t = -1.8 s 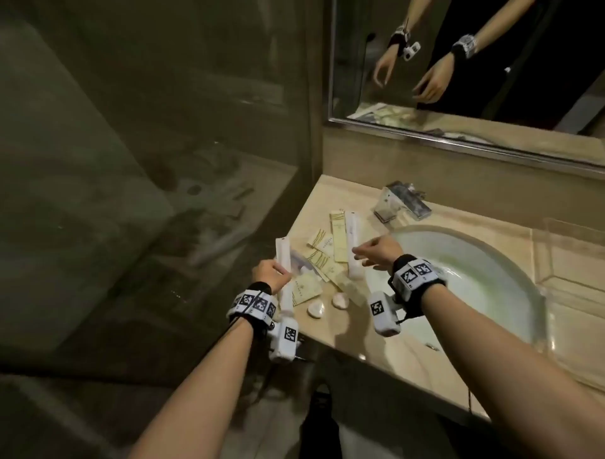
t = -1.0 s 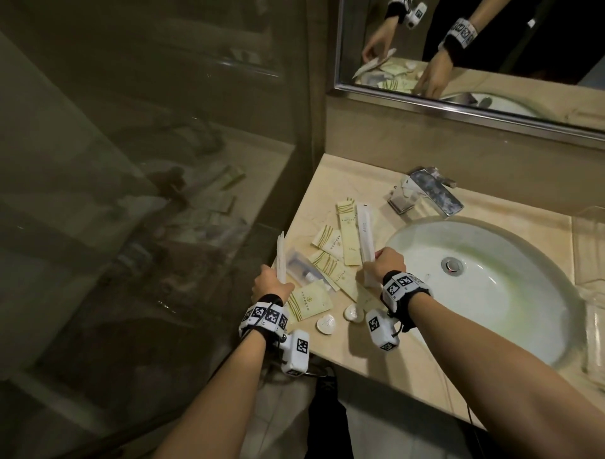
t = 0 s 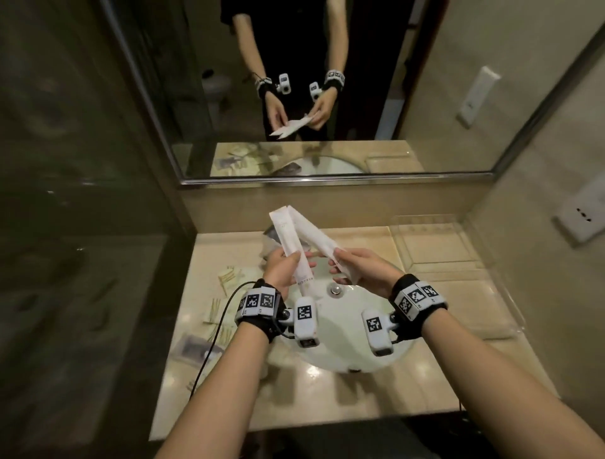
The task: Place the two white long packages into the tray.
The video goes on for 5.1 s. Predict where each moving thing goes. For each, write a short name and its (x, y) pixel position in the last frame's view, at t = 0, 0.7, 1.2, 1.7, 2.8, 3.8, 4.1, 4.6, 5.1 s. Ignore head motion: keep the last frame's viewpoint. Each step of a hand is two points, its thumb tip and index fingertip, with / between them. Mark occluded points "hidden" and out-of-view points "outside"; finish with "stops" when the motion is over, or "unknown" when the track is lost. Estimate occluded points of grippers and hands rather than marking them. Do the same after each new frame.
long white package: (292, 244) (408, 238) (410, 264) (406, 278) (459, 287) (473, 319) (473, 320) (473, 320) (461, 319)
long white package: (320, 240) (453, 266) (458, 282) (456, 315) (470, 317) hidden hidden hidden hidden
left hand: (299, 255)/(302, 250) (426, 247)/(416, 248) (416, 274)/(420, 277) (413, 282)/(408, 283) (443, 283)/(429, 276) (447, 316)/(454, 314) (446, 315)/(452, 313) (444, 317)/(451, 313) (436, 292)/(436, 291)
right hand: (336, 251)/(327, 257) (466, 272)/(457, 271) (471, 289)/(463, 283) (471, 308)/(461, 307) (482, 294)/(477, 291) (497, 317)/(484, 311) (497, 316)/(483, 310) (502, 317)/(485, 310) (480, 282)/(480, 278)

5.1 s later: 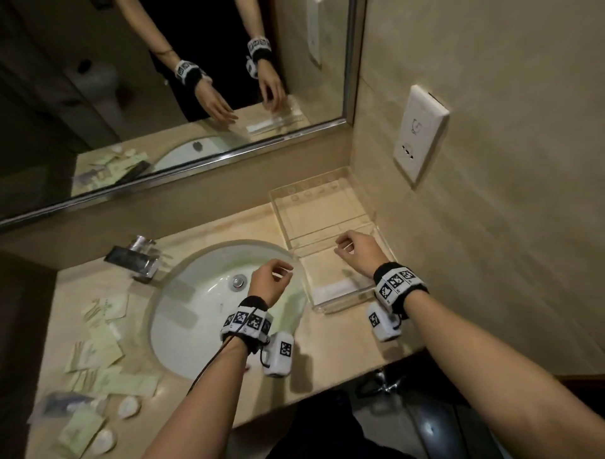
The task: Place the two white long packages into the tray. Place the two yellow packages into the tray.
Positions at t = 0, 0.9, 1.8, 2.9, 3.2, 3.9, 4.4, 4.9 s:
long yellow package: (102, 333) (102, 333) (102, 333) (83, 302) (105, 255) (279, 246) (287, 255) (298, 253)
long yellow package: (116, 383) (116, 383) (105, 382) (104, 298) (135, 249) (324, 248) (330, 255) (330, 254)
left hand: (289, 274)/(291, 271) (62, 433)/(65, 430) (50, 387)/(52, 381) (73, 317)/(68, 318) (91, 264)/(83, 262) (283, 249)/(275, 246) (291, 256)/(283, 251) (295, 255)/(290, 249)
right hand: (336, 249)/(339, 243) (103, 358)/(108, 353) (104, 388)/(111, 374) (99, 298)/(93, 293) (128, 247)/(127, 243) (328, 239)/(329, 240) (329, 255)/(349, 260) (331, 256)/(340, 263)

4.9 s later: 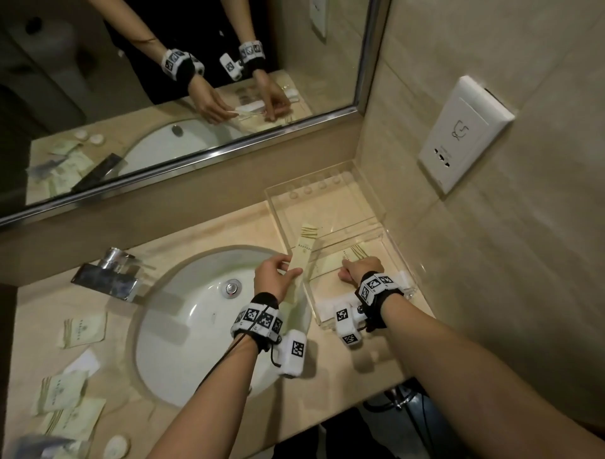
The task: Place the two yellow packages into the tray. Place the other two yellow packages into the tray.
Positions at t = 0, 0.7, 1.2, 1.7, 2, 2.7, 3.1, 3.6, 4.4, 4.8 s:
long yellow package: (300, 259) (346, 256) (341, 258) (338, 257) stops
wide yellow packet: (76, 419) (76, 419) (76, 419) (76, 419) (76, 419) (76, 419) (76, 419) (76, 419) (41, 440) (30, 409)
left hand: (301, 269)/(294, 262) (324, 267)/(328, 264) (319, 279)/(329, 271) (317, 281)/(327, 268) (314, 282)/(321, 275) (198, 321)/(207, 321) (81, 440)/(91, 431) outside outside outside
right hand: (338, 264)/(347, 271) (353, 261)/(358, 263) (351, 262)/(354, 266) (357, 259)/(366, 253) (357, 258)/(369, 253) (241, 264)/(245, 260) (116, 366)/(119, 364) (64, 438)/(80, 405) (47, 442)/(61, 434) (36, 407)/(64, 387)

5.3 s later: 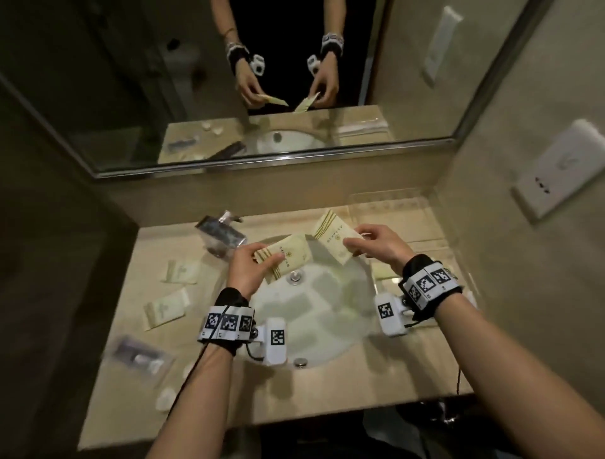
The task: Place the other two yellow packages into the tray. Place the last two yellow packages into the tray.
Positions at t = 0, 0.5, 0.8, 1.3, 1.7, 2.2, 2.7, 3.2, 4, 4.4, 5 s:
wide yellow packet: (285, 256) (365, 269) (358, 268) (357, 265) (373, 265) (409, 283) (400, 286) stops
wide yellow packet: (337, 236) (416, 280) (412, 279) (403, 283) (410, 277) (410, 277) hidden hidden hidden hidden hidden
left hand: (281, 257)/(272, 249) (372, 264)/(360, 262) (365, 262)/(352, 262) (361, 259)/(352, 259) (363, 262)/(365, 256) (374, 263)/(384, 257) (377, 286)/(395, 283) (381, 306)/(399, 288) (296, 279)/(302, 278) (206, 348)/(213, 341) (132, 369)/(136, 363)
right hand: (345, 242)/(347, 240) (422, 274)/(429, 269) (417, 276)/(425, 273) (408, 285)/(421, 281) (413, 262)/(415, 263) (424, 274)/(432, 270) (409, 283)/(417, 279) (407, 284)/(418, 279) (344, 248)/(344, 248) (263, 295)/(264, 296) (189, 317)/(190, 315)

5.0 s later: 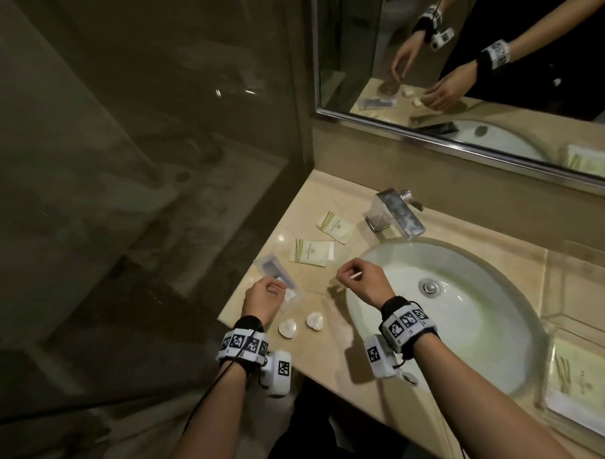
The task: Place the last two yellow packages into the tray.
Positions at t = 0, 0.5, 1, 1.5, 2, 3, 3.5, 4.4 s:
small yellow packet: (310, 252) (313, 253) (313, 252) (328, 226) (494, 256) (546, 331) (572, 334) (599, 365)
small yellow packet: (336, 227) (332, 224) (334, 225) (366, 204) (594, 285) (600, 367) outside hidden
left hand: (280, 291)/(285, 288) (306, 261)/(305, 241) (307, 260)/(305, 240) (330, 227)/(325, 223) (507, 265)/(499, 256) (561, 338)/(550, 330) (582, 346)/(571, 330) (582, 361)/(599, 364)
right hand: (341, 276)/(341, 275) (335, 236)/(348, 219) (336, 235)/(349, 226) (372, 212)/(377, 211) outside outside outside outside

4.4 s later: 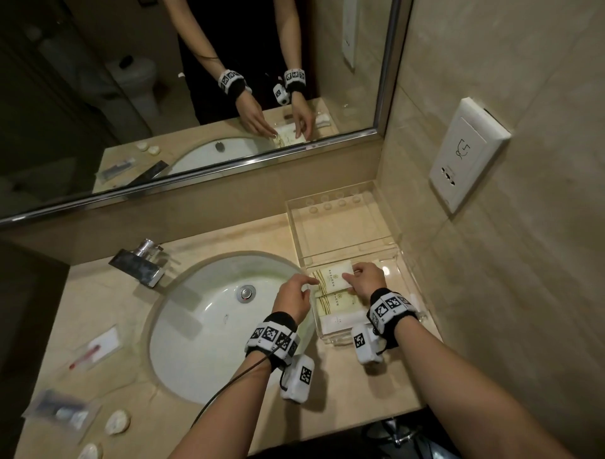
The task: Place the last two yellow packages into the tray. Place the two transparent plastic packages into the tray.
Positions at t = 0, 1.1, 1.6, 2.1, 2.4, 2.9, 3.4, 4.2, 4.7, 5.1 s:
transparent package with dark razor: (61, 413) (61, 413) (61, 413) (61, 413) (84, 403) (86, 397) (54, 347) (197, 260) (325, 262) (346, 259)
transparent package with red stick: (96, 347) (96, 347) (96, 347) (96, 347) (83, 353) (89, 357) (59, 338) (237, 256) (371, 278) (374, 286)
left hand: (306, 289)/(318, 282) (291, 291)/(299, 284) (153, 356)/(156, 348) (53, 445)/(36, 447) (59, 415)/(34, 428) (57, 408)/(43, 413) (11, 358)/(15, 349) (189, 264)/(197, 267) (318, 258)/(324, 253) (345, 260)/(339, 259)
right hand: (343, 276)/(351, 271) (333, 255)/(346, 255) (202, 296)/(211, 291) (79, 383)/(86, 374) (79, 359)/(78, 342) (83, 357)/(88, 350) (49, 338)/(60, 333) (243, 252)/(244, 247) (379, 258)/(374, 255) (371, 269)/(368, 272)

